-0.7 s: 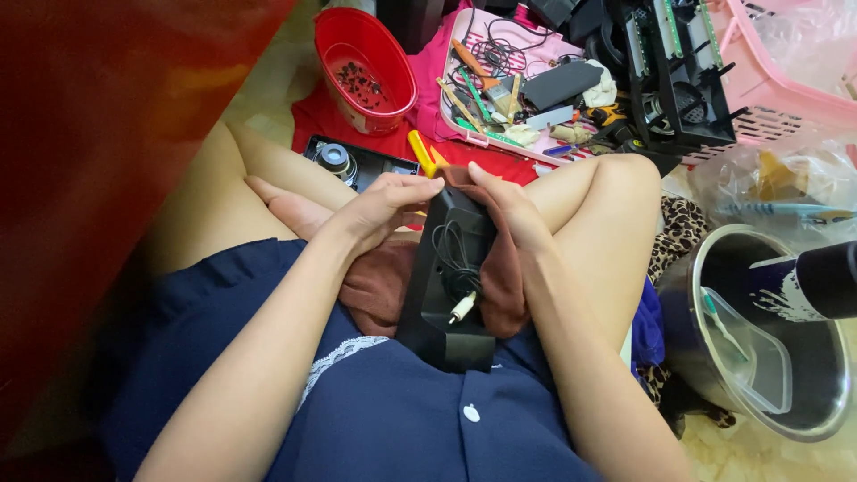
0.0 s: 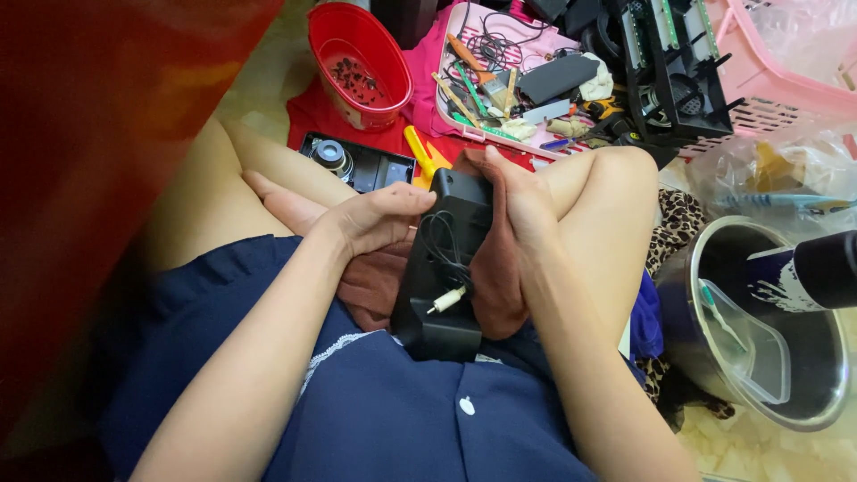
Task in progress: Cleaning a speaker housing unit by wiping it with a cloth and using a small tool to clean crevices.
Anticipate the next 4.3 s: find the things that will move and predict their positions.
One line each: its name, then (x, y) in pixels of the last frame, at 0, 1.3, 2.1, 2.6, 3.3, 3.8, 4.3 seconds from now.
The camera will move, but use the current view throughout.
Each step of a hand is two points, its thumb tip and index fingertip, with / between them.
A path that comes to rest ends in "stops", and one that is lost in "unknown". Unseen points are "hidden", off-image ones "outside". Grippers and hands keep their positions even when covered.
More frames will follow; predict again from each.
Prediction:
black speaker housing with cable: (446, 265) (426, 292) (443, 274) (443, 278) (440, 276) (439, 272) (436, 286)
brown cloth: (497, 272) (393, 234) (491, 288) (492, 287) (490, 286) (491, 274) (484, 296)
left hand: (431, 188)/(448, 207) (394, 131)/(436, 165) (431, 155)/(445, 204) (446, 192)/(444, 211) (440, 195)/(438, 203) (445, 213)/(442, 213) (434, 215)/(437, 216)
right hand: (482, 141)/(480, 158) (371, 234)/(389, 177) (436, 176)/(433, 196) (432, 172)/(439, 203) (429, 170)/(430, 191) (481, 148)/(469, 168) (448, 230)/(504, 238)

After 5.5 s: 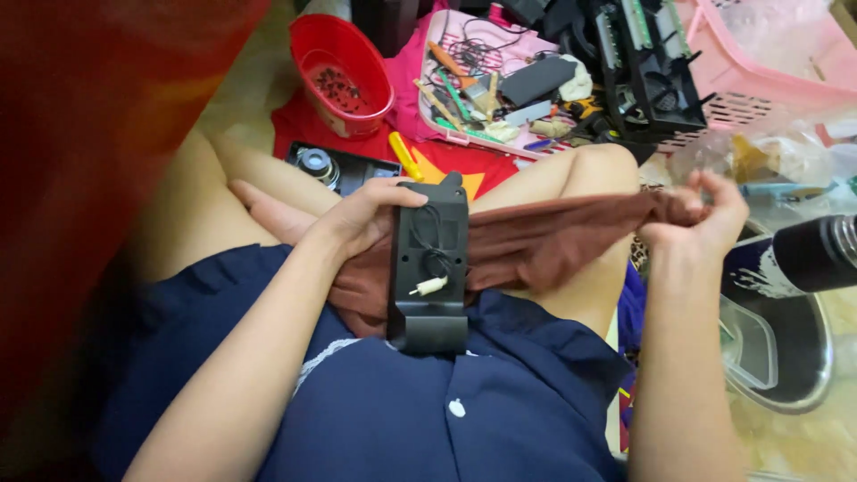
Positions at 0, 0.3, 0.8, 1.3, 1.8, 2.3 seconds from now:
black speaker housing with cable: (430, 265) (431, 271) (428, 270) (430, 270) (434, 272) (408, 231)
brown cloth: (516, 245) (528, 257) (507, 262) (518, 273) stops
left hand: (419, 200)/(434, 194) (418, 204)/(428, 202) (422, 208)/(426, 198) (422, 206)/(425, 199) (433, 215)/(436, 209) (367, 160)/(396, 160)
right hand: (702, 172)/(703, 182) (681, 176)/(680, 168) (500, 254)/(504, 260) (589, 308)/(595, 307) (550, 205)/(559, 209) (486, 203)/(481, 212)

